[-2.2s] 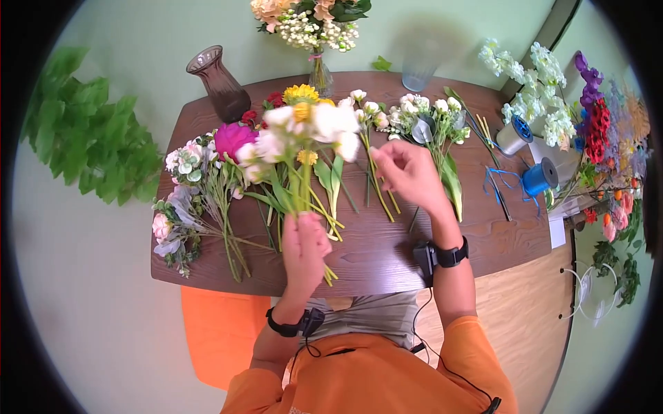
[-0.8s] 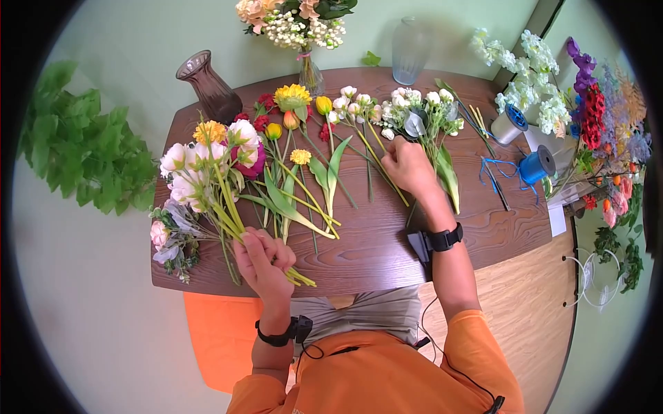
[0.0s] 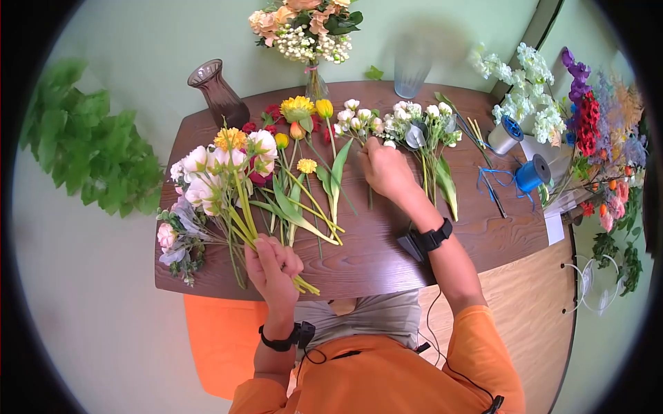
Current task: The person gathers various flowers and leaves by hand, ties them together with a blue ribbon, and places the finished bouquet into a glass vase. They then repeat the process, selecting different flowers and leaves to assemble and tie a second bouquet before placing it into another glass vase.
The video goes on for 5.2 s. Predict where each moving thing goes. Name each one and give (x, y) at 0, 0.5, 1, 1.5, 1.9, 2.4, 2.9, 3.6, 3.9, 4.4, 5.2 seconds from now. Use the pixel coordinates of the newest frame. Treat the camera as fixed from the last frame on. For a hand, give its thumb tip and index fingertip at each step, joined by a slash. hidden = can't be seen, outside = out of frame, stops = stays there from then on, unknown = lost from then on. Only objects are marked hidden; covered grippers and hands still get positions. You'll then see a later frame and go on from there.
bouquet of white and yellow flowers: (236, 195) (237, 199) (244, 200) (250, 199) (294, 186) (261, 194) (234, 208) (241, 204) (244, 202) (286, 189) (294, 194)
red carnation stem: (333, 138) (361, 133) (351, 138) (342, 144) (311, 178) (268, 187) (237, 196) (243, 193) (246, 192) (295, 176) (313, 185)
yellow tulip with leaves: (335, 162) (335, 162) (335, 162) (335, 162) (335, 162) (335, 162) (332, 163) (387, 109) (425, 116) (325, 193) (326, 195)
white rosebud stems: (371, 145) (351, 178) stops
left hand: (255, 240)/(272, 249) (255, 248)/(272, 253) (257, 247)/(272, 259) (270, 238)/(284, 248) (310, 229)/(318, 227) (279, 239)/(291, 239) (256, 247)/(270, 250) (260, 242)/(274, 249) (262, 243)/(277, 246) (299, 234)/(307, 230) (314, 239)/(319, 237)
right hand: (368, 160)/(371, 154) (386, 153)/(386, 150) (380, 144)/(383, 148) (356, 173)/(360, 175) (323, 223)/(329, 229) (322, 198)/(328, 205) (331, 160)/(342, 155) (383, 102)/(386, 102) (427, 106)/(432, 104) (330, 199)/(330, 203) (316, 200)/(329, 198)

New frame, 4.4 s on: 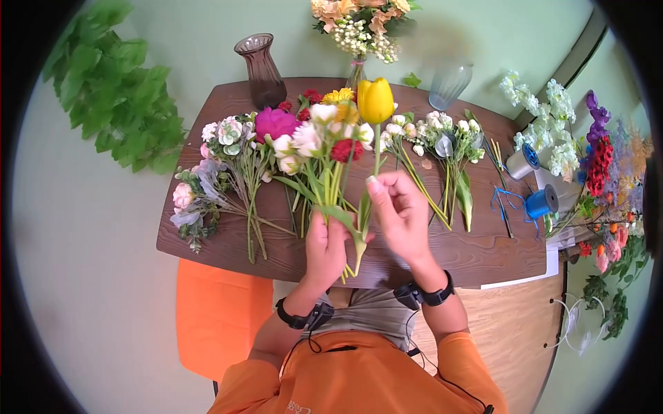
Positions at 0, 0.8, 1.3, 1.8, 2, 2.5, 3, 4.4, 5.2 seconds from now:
bouquet of white and yellow flowers: (327, 168) (334, 174) (331, 175) (326, 175) (365, 183) (439, 164) (426, 172) stops
red carnation stem: (346, 155) (361, 167) (353, 180) (347, 178) (382, 194) (447, 162) (437, 177) (427, 180) (431, 182)
yellow tulip with leaves: (374, 176) (373, 179) (368, 181) (343, 182) (380, 193) (453, 167) (437, 181) (440, 183) (449, 188)
left hand: (332, 214)/(339, 212) (346, 221)/(349, 220) (345, 221)/(346, 220) (349, 233)/(345, 213) (369, 239)/(363, 221) (328, 219)/(360, 216) (317, 215)/(344, 211) (359, 233)/(353, 227) (351, 241)/(346, 238)
right hand: (376, 182)/(373, 187) (361, 182)/(371, 183) (353, 190)/(359, 200) (351, 221)/(344, 204) (359, 230)/(327, 211) (434, 149)/(410, 165) (411, 160)/(390, 174) (404, 171)/(378, 188) (409, 174)/(385, 184)

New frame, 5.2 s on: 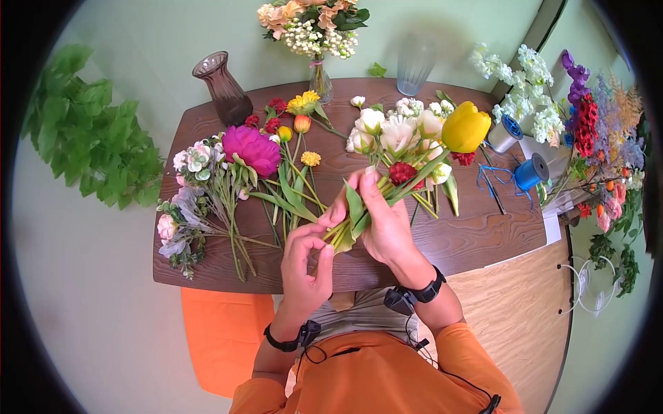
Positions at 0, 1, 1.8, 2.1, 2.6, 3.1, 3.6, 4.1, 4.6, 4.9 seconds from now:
bouquet of white and yellow flowers: (396, 168) (365, 191) (354, 198) (345, 206) (327, 202) (322, 202) (319, 201) (318, 206) (287, 194) (284, 197)
red carnation stem: (400, 175) (384, 198) (373, 214) (371, 218) (351, 210) (348, 208) (354, 208) (340, 211) (307, 185) (304, 185)
yellow tulip with leaves: (416, 180) (407, 193) (395, 215) (387, 220) (369, 210) (370, 202) (382, 197) (366, 201) (300, 208) (327, 173)
left hand: (328, 248)/(322, 246) (329, 228)/(331, 212) (343, 213)/(348, 225) (345, 222)/(349, 225) (344, 221)/(354, 218) (340, 220)/(345, 208) (337, 225)/(341, 213) (338, 222)/(356, 219) (317, 199)/(335, 187) (310, 196)/(325, 177)
right hand: (372, 172)/(349, 186) (358, 216)/(339, 244) (344, 238)/(338, 259) (338, 248)/(330, 257) (331, 240)/(331, 248) (338, 237)/(325, 245) (343, 231)/(326, 244) (340, 244)/(327, 257) (329, 217)/(335, 206) (330, 214)/(331, 199)

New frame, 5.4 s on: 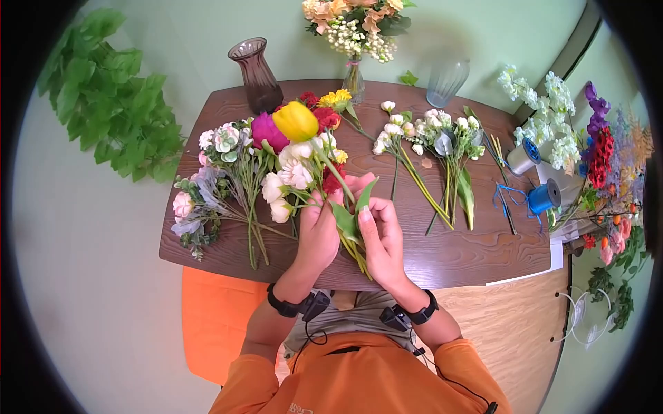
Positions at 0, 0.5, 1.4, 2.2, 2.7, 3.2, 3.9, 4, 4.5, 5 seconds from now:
bouquet of white and yellow flowers: (315, 186) (321, 188) (339, 189) (383, 171) (376, 155) (391, 155) (391, 159) (391, 160) (388, 164) (431, 162)
red carnation stem: (333, 183) (342, 189) (365, 193) (398, 178) (385, 152) (388, 145) (391, 144) (389, 145) (382, 150) (411, 158)
yellow tulip with leaves: (340, 181) (351, 163) (347, 132) (404, 136) (409, 141) (413, 145) (418, 136) (417, 138) (413, 143) (451, 160)
bunch of pink roses, peony and greenery: (231, 184) (231, 184) (231, 184) (231, 184) (231, 184) (231, 184) (231, 184) (231, 184) (230, 174) (294, 115)
left hand: (336, 189)/(354, 177) (349, 197)/(362, 183) (354, 208)/(366, 206) (369, 216)/(347, 176) (367, 223)/(375, 224) (364, 208)/(373, 228) (234, 223)/(234, 239) (244, 214)/(235, 233) (255, 207)/(246, 209) (304, 193)/(289, 173)
right hand: (363, 213)/(358, 206) (363, 208)/(358, 200) (366, 236)/(365, 178) (376, 163)/(365, 174) (374, 153)/(354, 149) (373, 159)/(363, 184) (374, 156)/(371, 179) (371, 158)/(368, 180) (363, 163)/(355, 192) (391, 162)/(369, 179)

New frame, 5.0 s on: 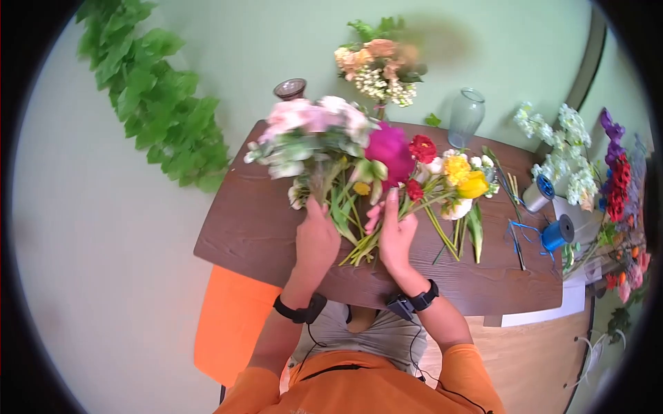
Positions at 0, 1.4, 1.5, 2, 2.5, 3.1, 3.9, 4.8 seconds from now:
bouquet of white and yellow flowers: (430, 195) (414, 185) (418, 182) (395, 183) (408, 189) (470, 171) (426, 187) (391, 201)
yellow tulip with leaves: (448, 193) hidden hidden (455, 156) hidden hidden hidden (428, 169)
bunch of pink roses, peony and greenery: (321, 150) (417, 171) (423, 168) (397, 163) (414, 170) (480, 155) (427, 169) (385, 180)
left hand: (325, 214)/(315, 196) (377, 236)/(383, 201) (386, 242)/(388, 199) (389, 247)/(387, 214) (387, 255)/(391, 255) (336, 208)/(301, 202) (341, 216)/(317, 188) (394, 246)/(387, 252)
right hand: (395, 193)/(378, 207) (389, 190)/(383, 187) (394, 188)/(390, 188) (377, 200)/(373, 199) (398, 211)/(380, 194) (465, 180)/(458, 177) (405, 196)/(406, 201) (378, 208)/(371, 211)

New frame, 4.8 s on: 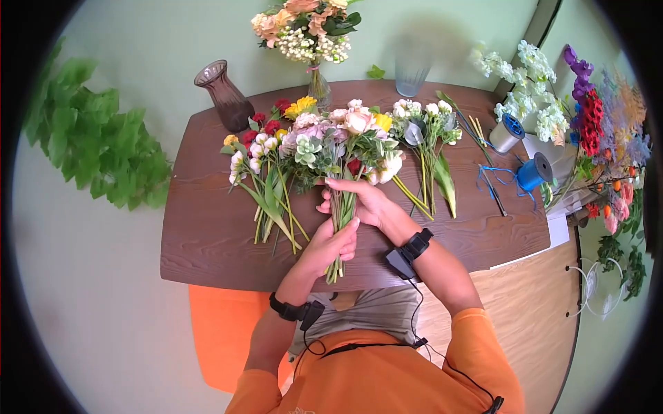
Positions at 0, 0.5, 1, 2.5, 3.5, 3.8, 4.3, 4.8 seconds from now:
yellow tulip with leaves: (378, 126) (378, 129) (383, 138) (364, 128) stops
bunch of pink roses, peony and greenery: (329, 150) (326, 155) (333, 154) (321, 150) stops
blue ribbon piece: (513, 179) (513, 179) (513, 179) (528, 165) (495, 209) (476, 223) stops
blue ribbon piece: (485, 180) (485, 180) (485, 180) (485, 180) (485, 180) (485, 180) (488, 179) (506, 211)
left hand: (356, 221)/(351, 229) (353, 218)/(358, 217) (348, 201)/(345, 208) (346, 191)/(340, 208) (346, 190)/(338, 208) (346, 190)/(337, 208) (346, 191)/(339, 208) (346, 190)/(334, 212)
right hand: (329, 181)/(323, 186) (328, 184)/(327, 195) (330, 186)/(316, 197) (538, 172)/(542, 169) (525, 195)/(518, 198) (503, 168)/(504, 175) (509, 181)/(507, 174) (535, 157)/(533, 147)

